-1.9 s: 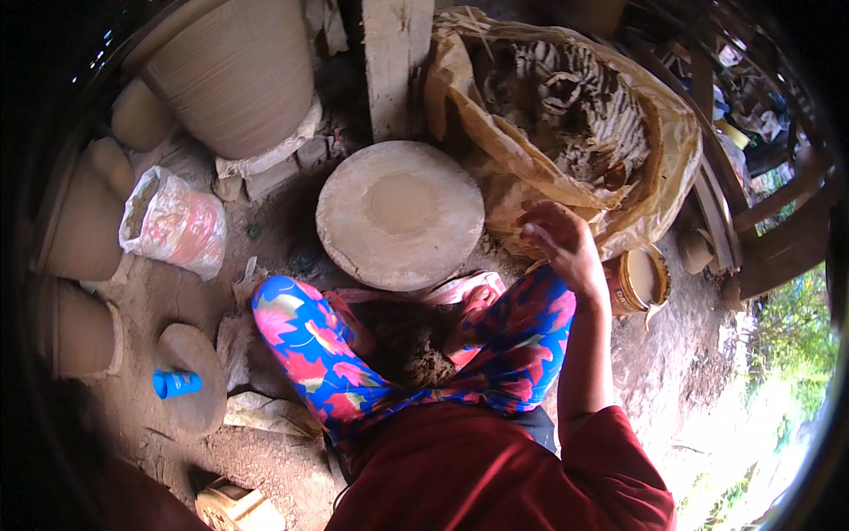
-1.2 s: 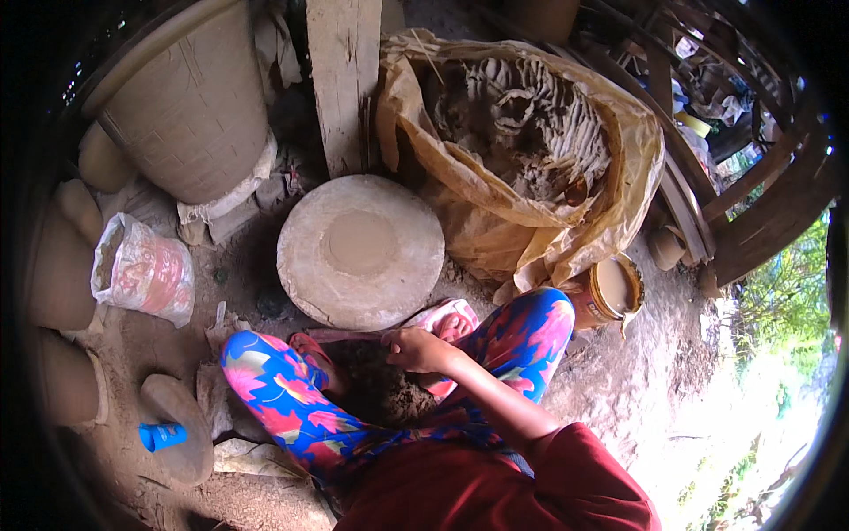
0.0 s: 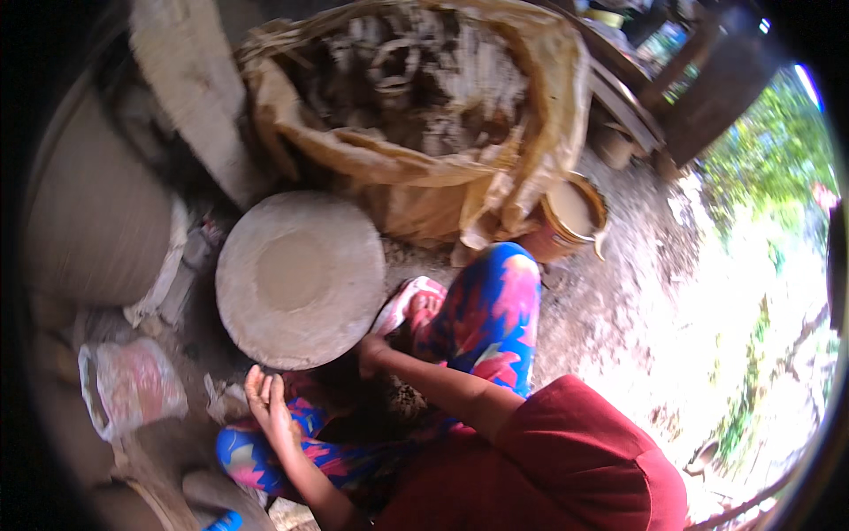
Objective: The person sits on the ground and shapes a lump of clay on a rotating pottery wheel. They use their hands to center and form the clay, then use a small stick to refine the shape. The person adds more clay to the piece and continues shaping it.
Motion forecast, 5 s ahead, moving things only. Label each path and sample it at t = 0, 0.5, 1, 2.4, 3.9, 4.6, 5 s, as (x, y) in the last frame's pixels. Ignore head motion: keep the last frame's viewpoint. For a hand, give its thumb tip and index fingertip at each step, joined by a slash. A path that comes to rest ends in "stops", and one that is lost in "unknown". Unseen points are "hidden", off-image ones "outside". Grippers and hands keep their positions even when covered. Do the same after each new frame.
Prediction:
small scraping stick: hidden (312, 228) (319, 232) (319, 248) (329, 290) (363, 366) (368, 360)
left hand: (273, 380)/(254, 369) (276, 343)/(269, 358) (233, 300)/(225, 311) (230, 314)/(224, 328) (273, 347)/(269, 355) (340, 371)/(349, 363) (362, 366)/(357, 361)
right hand: (365, 368)/(362, 353) (323, 236)/(315, 229) (322, 239)/(316, 232) (335, 249)/(321, 252) (340, 293)/(329, 295) (380, 364)/(363, 361) (377, 361)/(376, 352)

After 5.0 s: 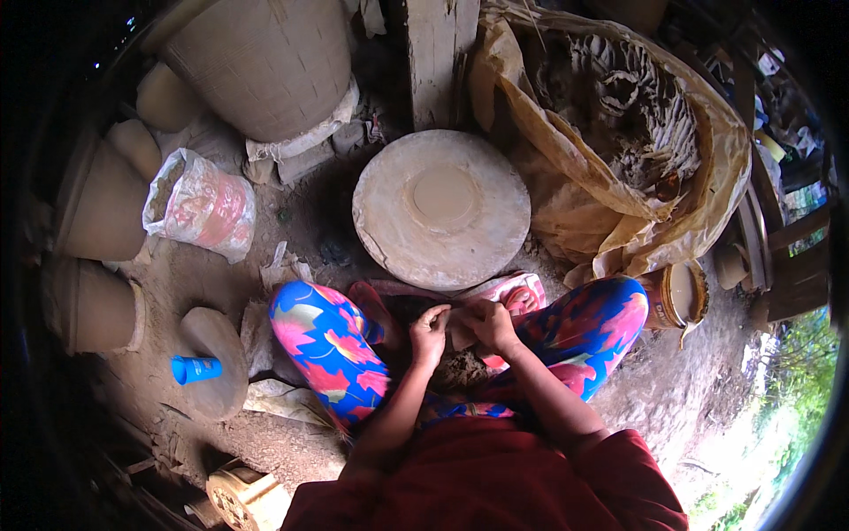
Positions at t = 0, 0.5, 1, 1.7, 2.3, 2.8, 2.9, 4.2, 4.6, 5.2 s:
left hand: (446, 314)/(444, 307) (447, 323)/(435, 316) (424, 323)/(418, 304) (426, 328)/(420, 312) (447, 292)/(450, 283) (329, 147)/(323, 139) (315, 148)/(311, 138) (341, 145)/(329, 137) (325, 149)/(314, 139) (333, 147)/(322, 135)
right hand: (464, 317)/(467, 309) (461, 315)/(458, 305) (677, 285)/(680, 272) (693, 319)/(692, 324) (663, 282)/(662, 284) (672, 293)/(682, 290) (660, 303)/(673, 298) (646, 82)/(652, 89) (647, 92)/(652, 100) (650, 108)/(657, 137)

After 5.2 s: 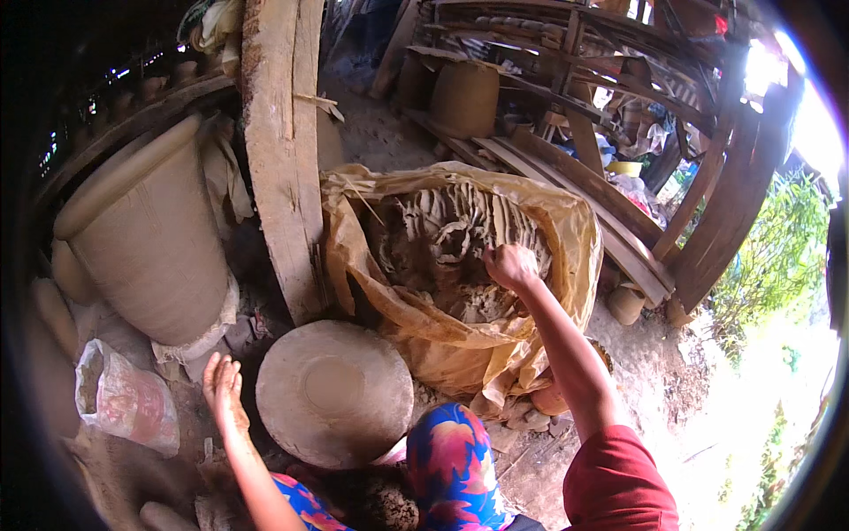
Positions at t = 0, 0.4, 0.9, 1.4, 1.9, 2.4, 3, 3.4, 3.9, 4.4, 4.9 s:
lump of clay: (494, 263) (514, 224) (488, 257) (476, 253) (481, 263) (479, 272) (428, 263) (232, 372) (262, 376) (294, 372) (305, 372)
left hand: (227, 367)/(215, 354) (217, 367)/(210, 354) (216, 371)/(209, 358) (226, 368)/(218, 357) (216, 374)/(206, 361) (208, 381)/(197, 367) (234, 366)/(251, 352) (209, 385)/(228, 355) (228, 381)/(238, 357) (257, 380)/(257, 347) (253, 366)/(249, 347)
right hand: (485, 242)/(500, 263) (512, 177)/(521, 194) (469, 252)/(494, 228) (467, 252)/(486, 246) (481, 301)/(487, 241) (480, 292)/(481, 257) (415, 267)/(428, 256) (226, 407)/(241, 343) (241, 398)/(265, 367) (275, 349)/(284, 334) (305, 340)/(298, 351)

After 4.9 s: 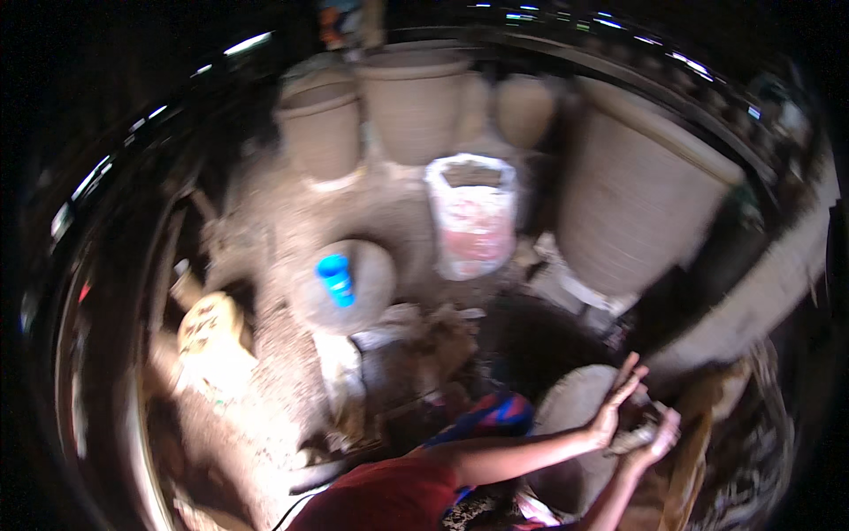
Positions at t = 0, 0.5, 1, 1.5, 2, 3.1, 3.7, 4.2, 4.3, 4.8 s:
lump of clay: (638, 423) (664, 407) (644, 420) (641, 425) (659, 422) (607, 433) (628, 405) (608, 411) (626, 413) (603, 416)
left hand: (631, 375)/(634, 357) (652, 385)/(653, 385) (640, 387)/(641, 402) (637, 385)/(653, 387) (638, 403)/(642, 393) (613, 382)/(622, 370) (615, 369)/(621, 362) (600, 370)/(611, 367) (599, 360)/(628, 368) (589, 356)/(604, 351)
right hand: (671, 416)/(654, 410) (675, 408)/(689, 389) (649, 404)/(655, 405) (634, 412)/(646, 397) (684, 410)/(690, 404) (613, 418)/(621, 407) (659, 407)/(650, 391) (633, 404)/(629, 424) (647, 404)/(641, 415) (632, 401)/(624, 404)

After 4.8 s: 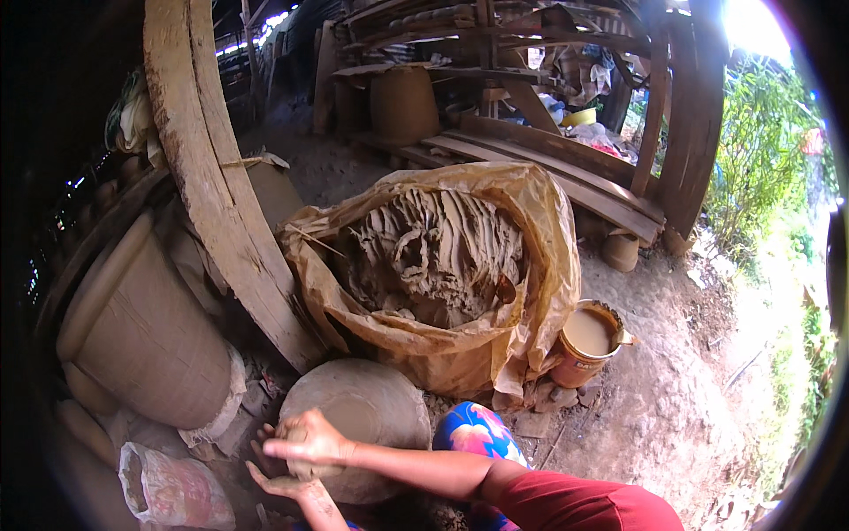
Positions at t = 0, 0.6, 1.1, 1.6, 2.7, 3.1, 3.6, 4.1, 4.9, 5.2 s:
lump of clay: (302, 454) (283, 440) (292, 456) (300, 427) (310, 464) (322, 420) (310, 437) (307, 454) (288, 447) (305, 459)
left hand: (249, 463)/(251, 439) (257, 453)/(260, 435) (241, 463)/(241, 426) (268, 449)/(269, 423) (257, 457)/(244, 440) (278, 437)/(273, 425) (278, 440)/(291, 439) (260, 444)/(254, 418) (262, 446)/(270, 438) (270, 454)/(285, 445)
right hand: (270, 447)/(284, 442) (267, 464)/(288, 429) (269, 469)/(271, 429) (269, 422)/(286, 414) (285, 466)/(283, 451) (328, 371)/(307, 393) (285, 451)/(317, 432) (302, 485)/(271, 429) (284, 424)/(288, 416) (289, 431)/(299, 440)

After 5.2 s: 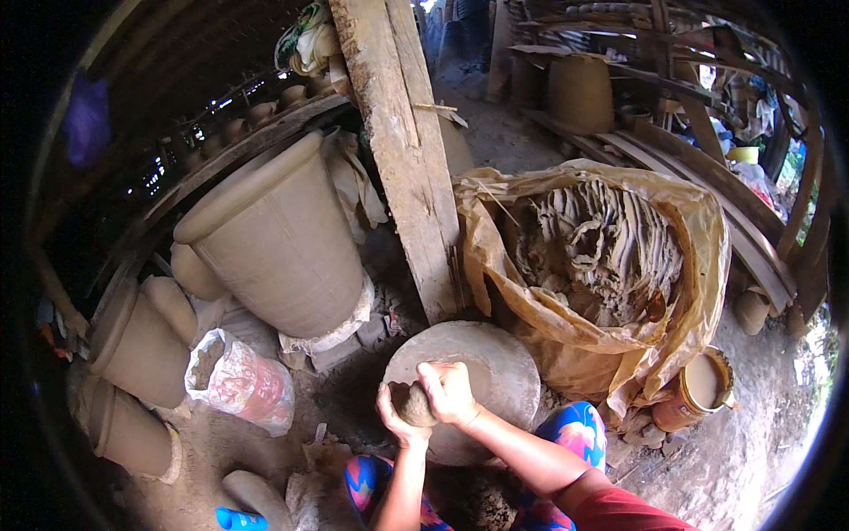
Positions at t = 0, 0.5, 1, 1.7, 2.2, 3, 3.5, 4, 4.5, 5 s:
lump of clay: (414, 402) (413, 410) (395, 374) (426, 384) (431, 381) (421, 401) (416, 405) (412, 369) (423, 401) (417, 407)
left hand: (378, 386)/(397, 383) (349, 385)/(352, 367) (359, 380)/(374, 360) (350, 382)/(381, 345) (365, 389)/(372, 366) (376, 380)/(399, 373) (359, 381)/(362, 367) (374, 377)/(373, 360) (385, 379)/(405, 376) (362, 384)/(360, 361)
right hand: (417, 371)/(419, 383) (390, 395)/(394, 396) (408, 359)/(411, 343) (413, 349)/(408, 346) (445, 342)/(422, 354) (414, 376)/(430, 388) (394, 410)/(393, 390) (444, 339)/(421, 341) (417, 375)/(442, 385) (397, 409)/(394, 383)

